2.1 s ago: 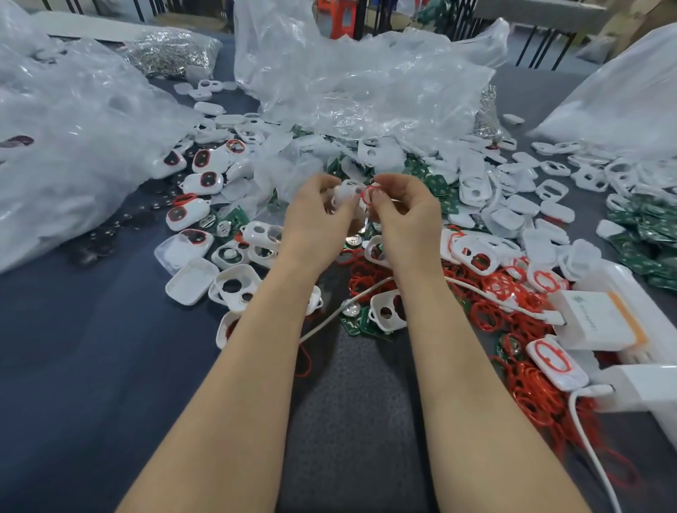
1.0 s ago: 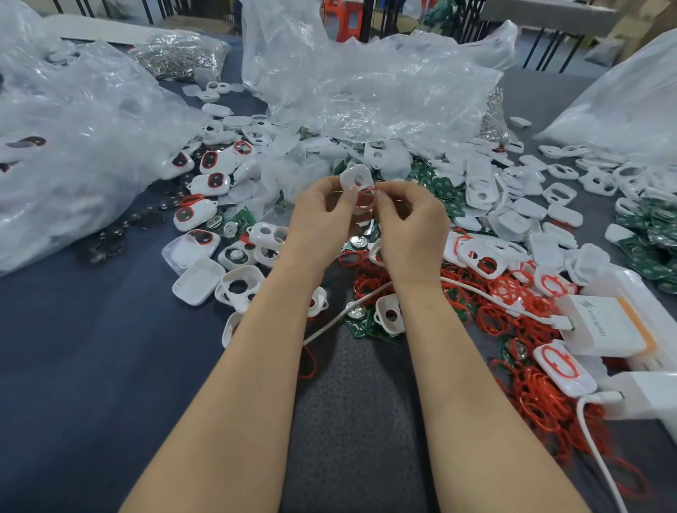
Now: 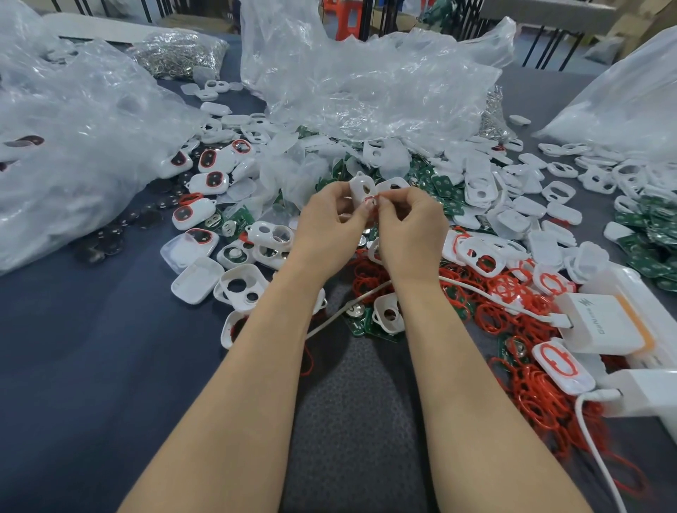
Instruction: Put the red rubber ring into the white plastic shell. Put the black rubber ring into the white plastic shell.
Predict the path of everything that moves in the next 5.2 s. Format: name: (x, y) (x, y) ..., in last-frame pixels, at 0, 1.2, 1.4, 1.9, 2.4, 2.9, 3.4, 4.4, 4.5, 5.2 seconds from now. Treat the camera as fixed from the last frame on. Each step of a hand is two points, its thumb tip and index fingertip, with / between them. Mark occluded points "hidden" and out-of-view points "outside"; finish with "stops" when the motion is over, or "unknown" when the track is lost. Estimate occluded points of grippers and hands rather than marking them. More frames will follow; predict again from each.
white plastic shell: (364, 190) (361, 182) (362, 181) (262, 151) (194, 134) (90, 158) (19, 162) (342, 178) (346, 180) (374, 184)
red rubber ring: (371, 201) (366, 193) (364, 191) (271, 150) (198, 155) (121, 161) (39, 167) (344, 191) hidden hidden
black oval rubber piece: hidden hidden hidden hidden hidden hidden (132, 221) (361, 181) (354, 191) (360, 191)
left hand: (372, 202)/(373, 192) (356, 195)/(365, 178) (354, 195)/(362, 175) (257, 141)/(267, 156) (193, 118)/(214, 145) (110, 145)/(106, 150) (40, 170)/(28, 158) (331, 180)/(331, 180) (337, 187)/(334, 183) (362, 194)/(366, 188)
right hand: (384, 195)/(377, 194) (374, 192)/(362, 194) (370, 188)/(365, 193) (327, 221)/(322, 214) (361, 198)/(364, 179) (213, 247)/(201, 228) (148, 226)/(136, 213) (369, 186)/(366, 170) (364, 190)/(361, 180) (377, 191)/(384, 181)

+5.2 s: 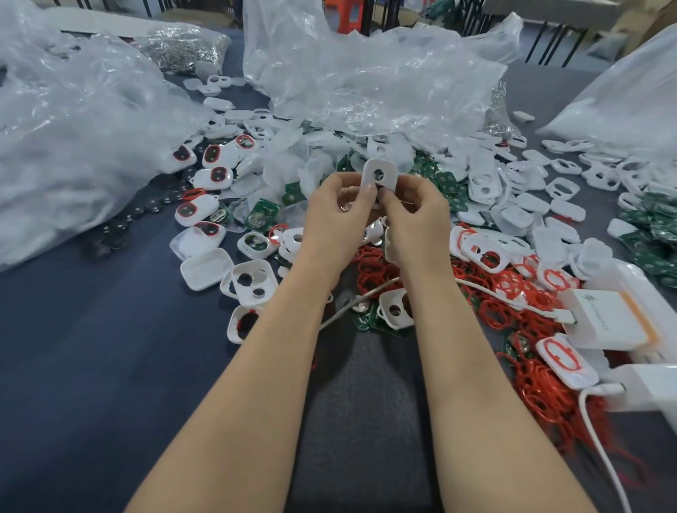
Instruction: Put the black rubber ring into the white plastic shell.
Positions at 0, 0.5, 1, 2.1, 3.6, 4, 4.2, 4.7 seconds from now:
white plastic shell: (379, 180) (378, 178) (361, 187) (386, 188) (329, 174) (299, 167) (311, 168) (330, 178)
black oval rubber piece: (365, 187) (370, 187) (360, 191) (386, 174) (325, 185) (293, 174) (304, 175) (321, 177)
left hand: (367, 190)/(371, 183) (364, 189)/(366, 175) (332, 162)/(357, 187) (365, 180)/(372, 156) (324, 182)/(334, 179) (292, 170)/(288, 160) (305, 173)/(302, 155) (318, 173)/(321, 168)
right hand: (382, 187)/(389, 177) (384, 181)/(390, 182) (376, 186)/(378, 186) (392, 181)/(398, 169) (368, 199)/(367, 199) (387, 235)/(370, 231) (379, 235)/(378, 228) (379, 199)/(379, 196)

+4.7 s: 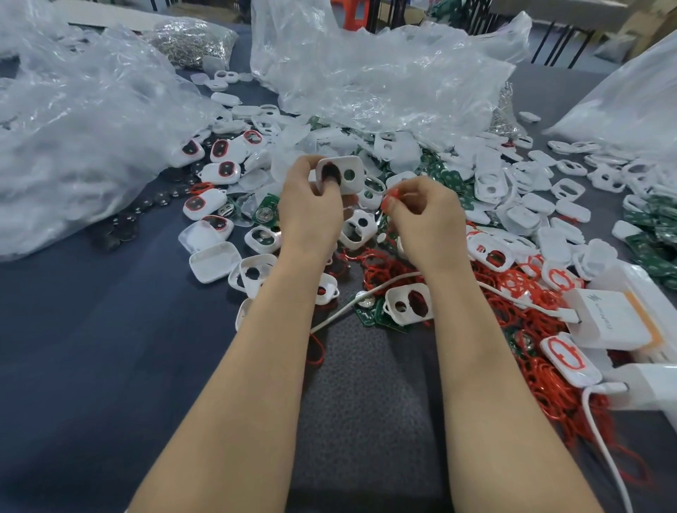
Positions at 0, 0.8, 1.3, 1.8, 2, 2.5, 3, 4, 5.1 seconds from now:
white plastic shell: (340, 175) (343, 178) (347, 181) (354, 185) (357, 182) (368, 183) (375, 187) (371, 195) (282, 165)
black oval rubber piece: (330, 173) (334, 175) (341, 176) (348, 179) (355, 179) (362, 179) (371, 182) (367, 189) (277, 158)
left hand: (328, 169)/(331, 164) (330, 176)/(329, 171) (341, 169)/(344, 165) (346, 179)/(344, 176) (354, 179)/(349, 177) (362, 181)/(362, 180) (369, 184)/(369, 179) (367, 193)/(366, 186) (282, 166)/(275, 156)
right hand: (388, 196)/(387, 193) (380, 236)/(386, 227) (388, 237)/(393, 232) (373, 186)/(374, 184) (369, 187)/(369, 186) (375, 198)/(379, 189) (376, 204)/(381, 196) (379, 201)/(379, 198) (341, 179)/(346, 174)

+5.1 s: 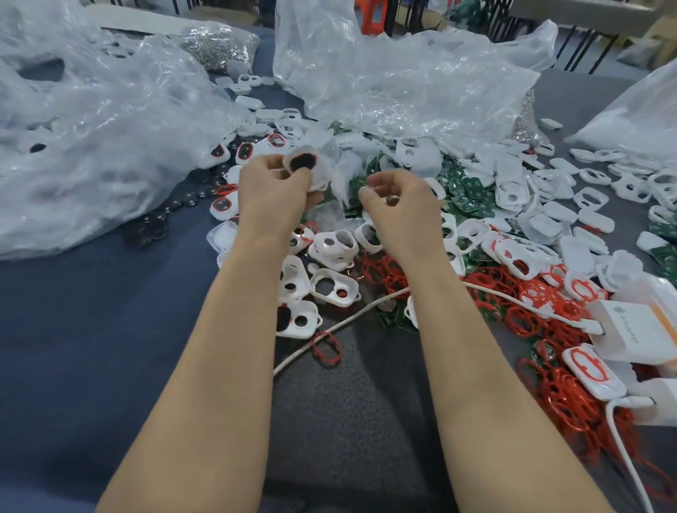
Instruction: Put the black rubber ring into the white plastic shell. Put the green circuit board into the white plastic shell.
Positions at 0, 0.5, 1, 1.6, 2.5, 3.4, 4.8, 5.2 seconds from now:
white plastic shell: (307, 169) (279, 167) (358, 178) (385, 197) (391, 199) (391, 202) (367, 187) (378, 196)
black oval rubber piece: (303, 162) (278, 162) (355, 172) (382, 192) hidden (389, 198) hidden hidden
translucent plastic insert: hidden (337, 184) (401, 193) (431, 196) (394, 195) (391, 202) (367, 187) (378, 196)
left hand: (307, 170)/(300, 160) (278, 170)/(273, 157) (354, 186)/(352, 164) (380, 205)/(378, 183) (367, 186)/(385, 185) (388, 209)/(388, 192) (357, 189)/(357, 170) (371, 194)/(372, 177)
right hand: (364, 184)/(368, 179) (328, 179)/(340, 166) (410, 204)/(409, 188) (449, 201)/(441, 180) (409, 192)/(415, 187) (407, 196)/(414, 194) (436, 223)/(419, 208) (409, 232)/(408, 211)

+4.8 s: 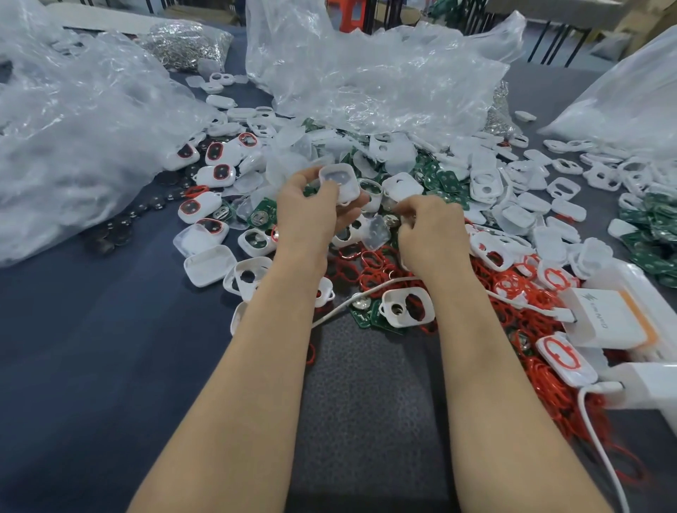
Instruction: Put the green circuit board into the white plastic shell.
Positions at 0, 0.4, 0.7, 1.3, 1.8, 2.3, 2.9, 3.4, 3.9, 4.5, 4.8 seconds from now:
white plastic shell: (340, 184) (350, 193) (352, 195) (359, 200) (369, 207) (371, 207) (392, 207) (388, 205) (393, 215) (383, 207) (381, 202)
black oval rubber piece: hidden hidden hidden hidden hidden (370, 198) (393, 197) (389, 195) (394, 206) (384, 197) (381, 192)
translucent plastic insert: (340, 184) (350, 193) (352, 195) (359, 200) (369, 207) (371, 206) (392, 206) (388, 204) (393, 214) (383, 206) (381, 201)
green circuit board: (392, 223) (385, 223) (392, 223) (401, 190) (404, 186) (415, 191) (418, 199) (396, 178) (398, 183) (400, 188) (401, 190)
left hand: (329, 187)/(329, 167) (344, 191)/(344, 174) (352, 193)/(343, 176) (360, 195)/(352, 182) (363, 189)/(366, 193) (368, 207)/(376, 195) (392, 205)/(402, 195) (388, 205)/(398, 194) (392, 211)/(405, 203) (382, 205)/(391, 194) (379, 198)/(387, 187)
right hand: (411, 218)/(394, 203) (386, 228)/(384, 207) (380, 221)/(397, 208) (403, 187)/(409, 175) (414, 185)/(412, 165) (423, 200)/(426, 171) (419, 197)/(416, 179) (396, 197)/(400, 193) (411, 196)/(406, 198) (403, 195)/(400, 195) (399, 191)/(394, 189)

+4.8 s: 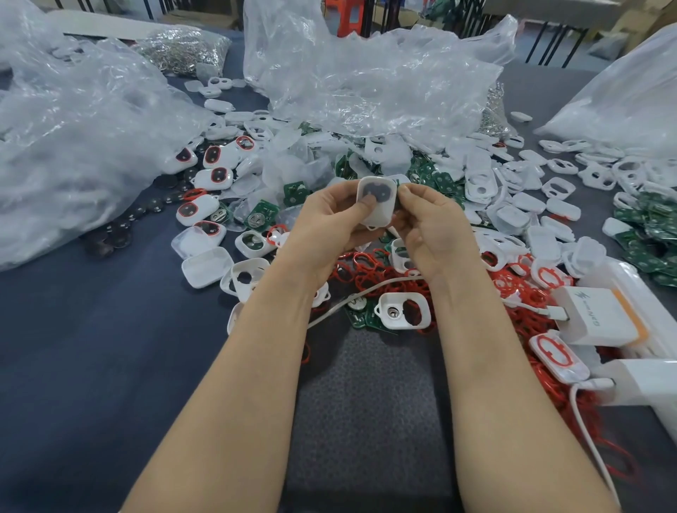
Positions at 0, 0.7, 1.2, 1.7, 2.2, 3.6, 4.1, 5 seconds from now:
white plastic shell: (376, 202) (366, 194) (368, 195) (364, 198) (361, 193) (358, 198) (358, 202) (364, 208)
black oval rubber piece: (376, 193) (366, 185) (368, 186) (364, 188) (361, 184) (357, 191) (357, 194) hidden
translucent plastic insert: (376, 201) (366, 193) (368, 194) (364, 197) (361, 192) (358, 198) (358, 202) hidden
green circuit board: (396, 190) (389, 187) (393, 195) (389, 193) (385, 192) (393, 187) (397, 181) (365, 204)
left hand: (374, 198)/(382, 187) (368, 190)/(378, 180) (369, 196)/(381, 187) (367, 197)/(377, 186) (362, 193)/(373, 181) (355, 197)/(360, 180) (354, 199)/(354, 186) (339, 180)/(367, 189)
right hand: (394, 192)/(389, 190) (387, 184)/(383, 183) (398, 167)/(392, 206) (387, 186)/(374, 206) (386, 189)/(380, 195) (402, 191)/(404, 167) (405, 179)/(410, 167) (380, 196)/(368, 187)

